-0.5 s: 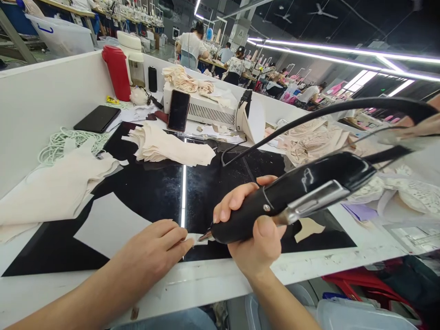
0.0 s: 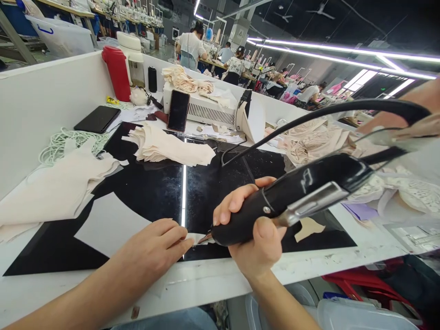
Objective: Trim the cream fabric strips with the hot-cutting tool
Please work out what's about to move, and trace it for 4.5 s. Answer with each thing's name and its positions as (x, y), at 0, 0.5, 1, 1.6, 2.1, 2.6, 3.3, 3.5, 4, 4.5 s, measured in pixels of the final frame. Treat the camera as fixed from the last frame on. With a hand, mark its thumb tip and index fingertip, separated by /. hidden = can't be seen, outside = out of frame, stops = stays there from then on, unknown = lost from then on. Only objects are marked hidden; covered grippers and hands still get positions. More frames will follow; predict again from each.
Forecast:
black hot-cutting tool: (290, 201) (288, 199) (303, 212) (304, 215) (283, 195) (271, 192) (281, 205) (281, 204) (264, 193) (261, 194)
cream fabric piece: (125, 230) (125, 230) (128, 229) (131, 228) (132, 231) (133, 232) (135, 227) stops
left hand: (176, 241)/(193, 241) (170, 246)/(195, 240) (152, 268)/(181, 236) (187, 266)/(189, 244) (191, 276)/(191, 244) (194, 272)/(193, 245) (183, 276)/(185, 249) stops
right hand: (255, 214)/(259, 187) (252, 210)/(260, 186) (257, 227)/(266, 196) (256, 234)/(265, 199) (244, 211)/(254, 183) (234, 204)/(245, 179) (233, 224)/(245, 191) (235, 224)/(246, 191) (222, 212)/(235, 183) (224, 212)/(236, 183)

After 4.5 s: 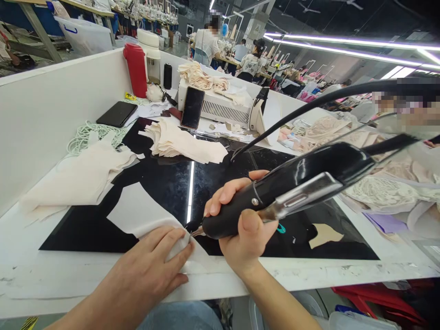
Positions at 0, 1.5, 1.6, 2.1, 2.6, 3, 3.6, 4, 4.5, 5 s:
black hot-cutting tool: (285, 192) (322, 195) (327, 201) (303, 204) (305, 202) (307, 202) (305, 199) (294, 186) (287, 186) (280, 180)
left hand: (189, 269)/(193, 245) (160, 226)/(172, 222) (164, 225)/(171, 224) (165, 225)/(167, 226) (196, 255)/(202, 252) (185, 246)/(199, 242) (179, 241)/(197, 240) (178, 241)/(197, 240) (179, 240)/(197, 237) (184, 246)/(198, 239)
right hand: (245, 206)/(256, 180) (281, 208)/(283, 181) (285, 218)/(284, 187) (263, 220)/(269, 189) (265, 221)/(268, 189) (266, 220)/(269, 188) (265, 216)/(270, 187) (257, 197)/(262, 176) (246, 190)/(258, 175) (240, 185)/(253, 171)

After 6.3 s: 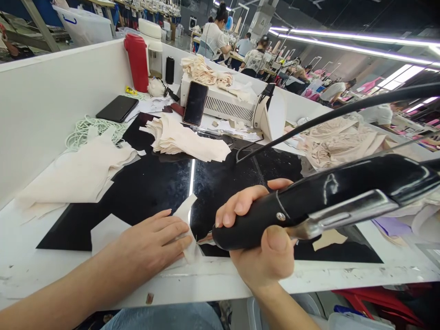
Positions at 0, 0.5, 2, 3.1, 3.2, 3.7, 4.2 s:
black hot-cutting tool: (319, 204) (304, 191) (307, 199) (306, 197) (307, 195) (293, 187) (278, 181)
cream fabric piece: (141, 238) (141, 240) (165, 267) (166, 276) stops
left hand: (180, 247)/(194, 243) (180, 248)/(195, 241) (180, 227)/(188, 232) (172, 261)/(190, 242) stops
right hand: (268, 222)/(273, 189) (257, 206)/(265, 180) (260, 217)/(266, 186) (257, 216)/(264, 186) (257, 212)/(265, 183) (242, 200)/(255, 177) (234, 191)/(248, 170)

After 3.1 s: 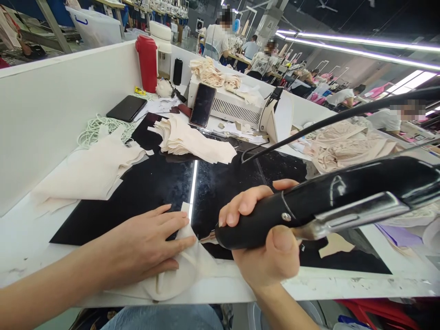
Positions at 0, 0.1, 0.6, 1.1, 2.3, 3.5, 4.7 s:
black hot-cutting tool: (324, 204) (326, 202) (308, 193) (292, 186) (275, 174) hidden hidden
cream fabric piece: (172, 275) (172, 276) (172, 276) (172, 276) (171, 273) (167, 260) (166, 250)
left hand: (177, 261)/(196, 242) (177, 260)/(196, 242) (178, 261)/(198, 242) (176, 260)/(196, 242) (175, 258)/(196, 241) (185, 215)/(188, 222) (196, 215)/(189, 216)
right hand: (273, 220)/(278, 190) (275, 216)/(279, 188) (257, 204)/(269, 181) (249, 194)/(262, 174) (241, 180)/(254, 163) (268, 195)/(279, 182) (268, 253)/(263, 253)

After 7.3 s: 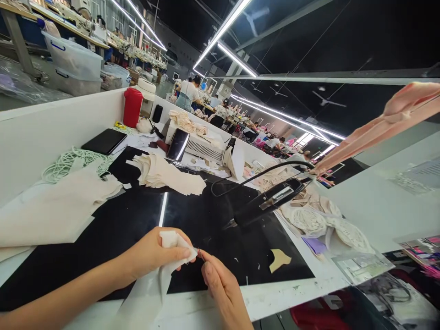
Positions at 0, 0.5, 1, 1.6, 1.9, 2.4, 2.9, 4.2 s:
cream fabric piece: (153, 284) (150, 292) (150, 295) (148, 297) (147, 299) stops
teal thread snips: (202, 257) (201, 264) stops
left hand: (197, 251)/(192, 254) (195, 258)/(192, 260) (193, 261)/(190, 264) (193, 261)/(190, 263) (192, 262)/(189, 265) (193, 262)/(190, 265) (192, 264)/(189, 267) (192, 266)/(190, 270)
right hand: (208, 263)/(194, 253) (202, 266)/(189, 259) (202, 266)/(189, 261) stops

